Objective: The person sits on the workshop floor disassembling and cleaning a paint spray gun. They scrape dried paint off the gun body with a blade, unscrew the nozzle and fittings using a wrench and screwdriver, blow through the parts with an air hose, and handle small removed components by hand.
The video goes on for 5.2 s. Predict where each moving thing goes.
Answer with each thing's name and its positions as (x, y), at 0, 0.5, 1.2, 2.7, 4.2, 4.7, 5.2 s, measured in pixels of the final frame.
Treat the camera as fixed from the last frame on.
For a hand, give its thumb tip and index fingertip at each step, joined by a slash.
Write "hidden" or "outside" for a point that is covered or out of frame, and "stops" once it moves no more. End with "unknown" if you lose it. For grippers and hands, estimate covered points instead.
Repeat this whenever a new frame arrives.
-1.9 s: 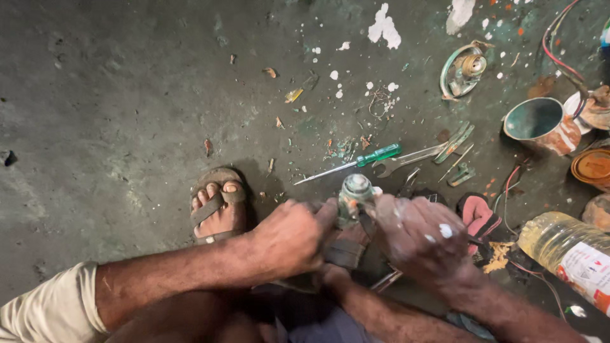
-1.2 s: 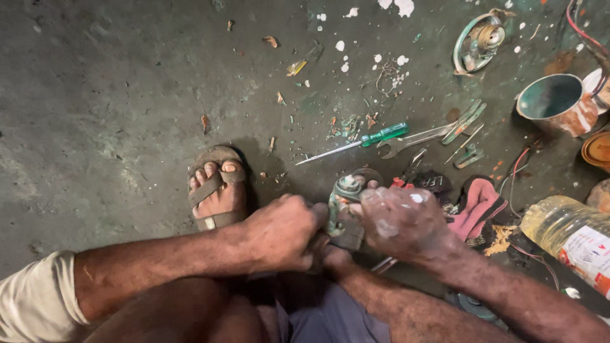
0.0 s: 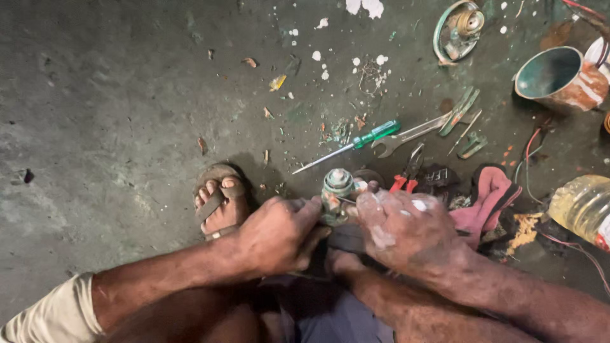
paint-crusted spray gun with hose: (335, 201) (336, 204) (335, 210) (335, 209) (349, 182) (338, 198) (339, 195)
thin metal scraping blade: (348, 201) (350, 214) hidden hidden (437, 176) (410, 203) (397, 211)
left hand: (323, 239)/(316, 216) (292, 238)/(308, 190) (297, 248)/(309, 199) (305, 237)/(324, 208) (309, 235)/(321, 190) (301, 251)/(304, 211) (296, 253)/(302, 200)
right hand: (362, 218)/(366, 197) (358, 233)/(344, 215) (348, 235)/(364, 226) (343, 231)/(371, 226) (361, 196)/(400, 178) (353, 220)/(354, 211) (342, 221)/(372, 219)

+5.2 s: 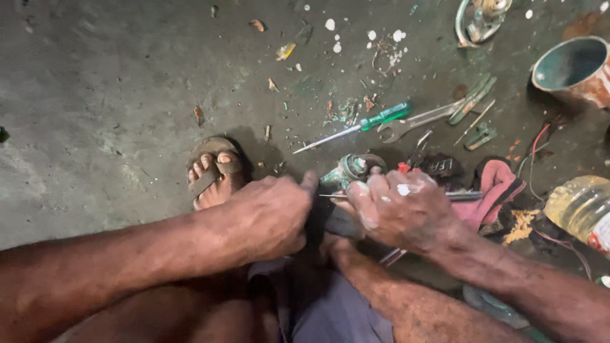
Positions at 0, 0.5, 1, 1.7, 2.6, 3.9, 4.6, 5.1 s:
paint-crusted spray gun with hose: (341, 176) (356, 169) (338, 193) (351, 182) (344, 194) (349, 196) (347, 202) (352, 205)
thin metal scraping blade: (400, 196) (438, 172) (424, 188) (409, 191) (363, 189) (388, 194) (368, 191) (425, 197)
left hand: (293, 233)/(301, 179) (301, 233)/(317, 170) (293, 243)/(302, 201) (303, 229)/(335, 195) (302, 247)/(324, 223) (298, 239)/(331, 197) (307, 247)/(338, 221) (310, 247)/(346, 207)
right hand: (342, 203)/(373, 203) (364, 200)/(406, 174) (347, 216)/(366, 184) (386, 209)/(416, 196) (371, 202)/(382, 193) (379, 209)/(396, 205) (364, 201)/(390, 193) (422, 198)/(419, 200)

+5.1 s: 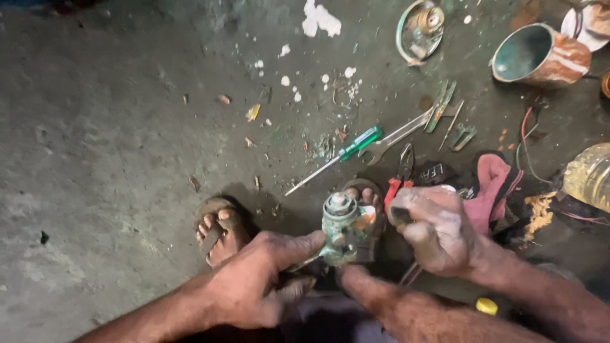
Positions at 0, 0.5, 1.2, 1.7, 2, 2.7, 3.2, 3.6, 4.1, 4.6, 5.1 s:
paint-crusted spray gun with hose: (336, 236) (338, 237) (332, 237) (339, 223) (338, 211) (339, 218) (333, 202) (344, 200) (342, 233) (339, 234) (347, 226)
thin metal scraping blade: (400, 216) (413, 214) (404, 217) (384, 219) (373, 213) hidden hidden (377, 208) (423, 211) (413, 263) (403, 233)
left hand: (305, 285)/(331, 240) (313, 286)/(336, 245) (293, 289)/(321, 244) (305, 274)/(331, 231) (304, 270)/(325, 223) (308, 280)/(309, 235) (295, 260)/(312, 186) (300, 260)/(308, 206) (316, 282)/(305, 273) (315, 277)/(309, 275) (311, 268)/(307, 248)
right hand: (396, 218)/(396, 220) (359, 230)/(376, 200) (358, 243)/(369, 228) (375, 233)/(404, 226) (379, 224)/(384, 203) (379, 230)/(385, 228) (388, 249)/(398, 246) (390, 221)/(381, 197) (372, 247)/(369, 216) (376, 290)/(399, 283) (391, 249)/(414, 229)

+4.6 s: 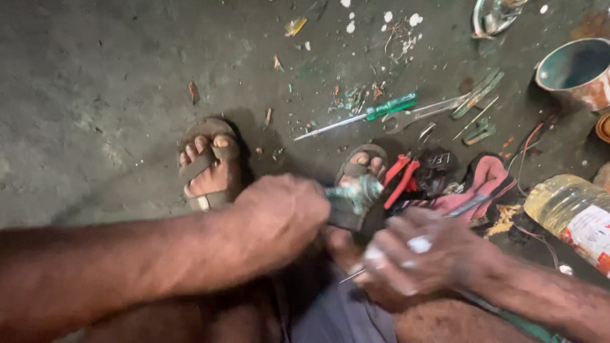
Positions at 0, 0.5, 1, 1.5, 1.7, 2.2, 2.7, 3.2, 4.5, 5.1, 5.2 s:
paint-crusted spray gun with hose: (350, 193) (359, 187) (356, 184) (346, 174) (328, 178) (338, 193) (336, 171) (158, 236) (80, 329) (128, 253) (141, 232)
thin metal scraping blade: (415, 238) (415, 207) (413, 199) (418, 158) (417, 155) (382, 157) (345, 160) (307, 162) (133, 255) (149, 90) (277, 42)
left hand: (314, 231)/(305, 227) (311, 221)/(309, 200) (319, 239)/(313, 200) (320, 198)/(306, 214) (314, 172)/(305, 214) (330, 186)/(310, 228) (295, 182)/(308, 137) (208, 163)/(179, 135) outside/(83, 330) unknown
right hand: (368, 256)/(395, 254) (397, 220)/(426, 206) (364, 198)/(396, 198) (420, 173)/(411, 164) (411, 174)/(411, 156) (374, 210)/(385, 150) (346, 188)/(370, 156) (309, 167)/(300, 166) (162, 254)/(107, 267) (58, 35)/outside (178, 57)/(177, 58)

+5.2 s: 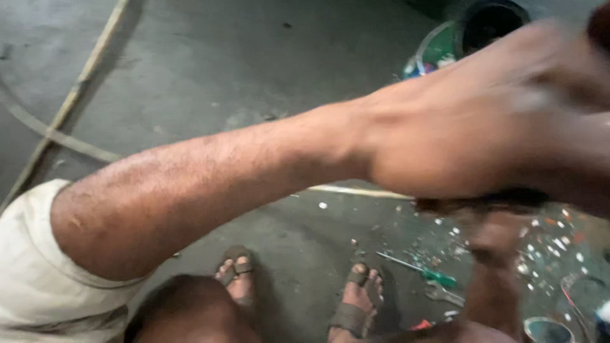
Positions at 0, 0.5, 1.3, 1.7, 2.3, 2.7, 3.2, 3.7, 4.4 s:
paint-crusted spray gun with hose: (306, 230) (371, 215) (328, 258) (325, 244) (326, 250) (320, 265) (321, 266) (322, 275) (329, 273)
thin metal scraping blade: (491, 202) hidden hidden (347, 306) (320, 272) (307, 294) (329, 285) (367, 287) (385, 293)
left hand: (596, 178)/(580, 144) (356, 218)/(355, 217) (307, 284)/(314, 253) (308, 273)/(309, 240) (324, 299)/(322, 258) (321, 302)/(311, 272) (307, 318)/(312, 258) (305, 325)/(310, 269) (310, 324)/(313, 267)
right hand: (465, 191)/(450, 190) (394, 303)/(413, 277) outside/(338, 335) (352, 323)/(360, 306) (323, 274)/(329, 265) (314, 304)/(310, 298) (335, 292)/(335, 279) (337, 307)/(332, 292) (349, 316)/(353, 301)

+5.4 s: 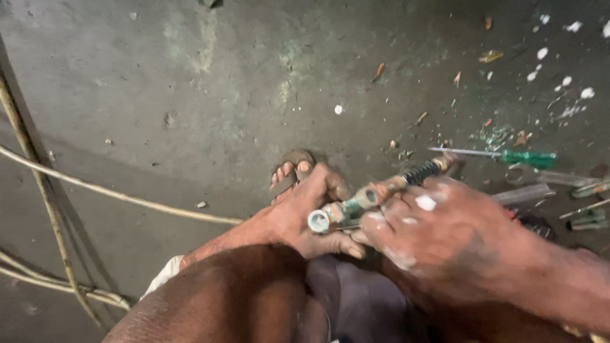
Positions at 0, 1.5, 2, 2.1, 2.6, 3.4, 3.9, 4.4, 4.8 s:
paint-crusted spray gun with hose: (366, 198) (342, 127) (341, 114) (335, 132) (305, 129) (320, 127) (291, 124) (288, 108) (312, 113)
thin metal scraping blade: (443, 210) (339, 182) (348, 167) (339, 178) (318, 185) (321, 183) (311, 176) (348, 172) (324, 169)
left hand: (356, 260)/(341, 195) (302, 120)/(336, 111) (298, 135)/(335, 85) (287, 142)/(342, 102) (268, 151)/(319, 112) (286, 153)/(309, 104) (267, 166)/(299, 118) (250, 152)/(267, 75) (328, 170)/(278, 96)
right hand: (394, 251)/(386, 225) (355, 204)/(361, 197) (363, 194)/(370, 180) (347, 201)/(354, 180) (317, 202)/(319, 194) (339, 201)/(356, 200) (313, 216)/(314, 193) (352, 203)/(349, 175) (332, 200)/(341, 187)

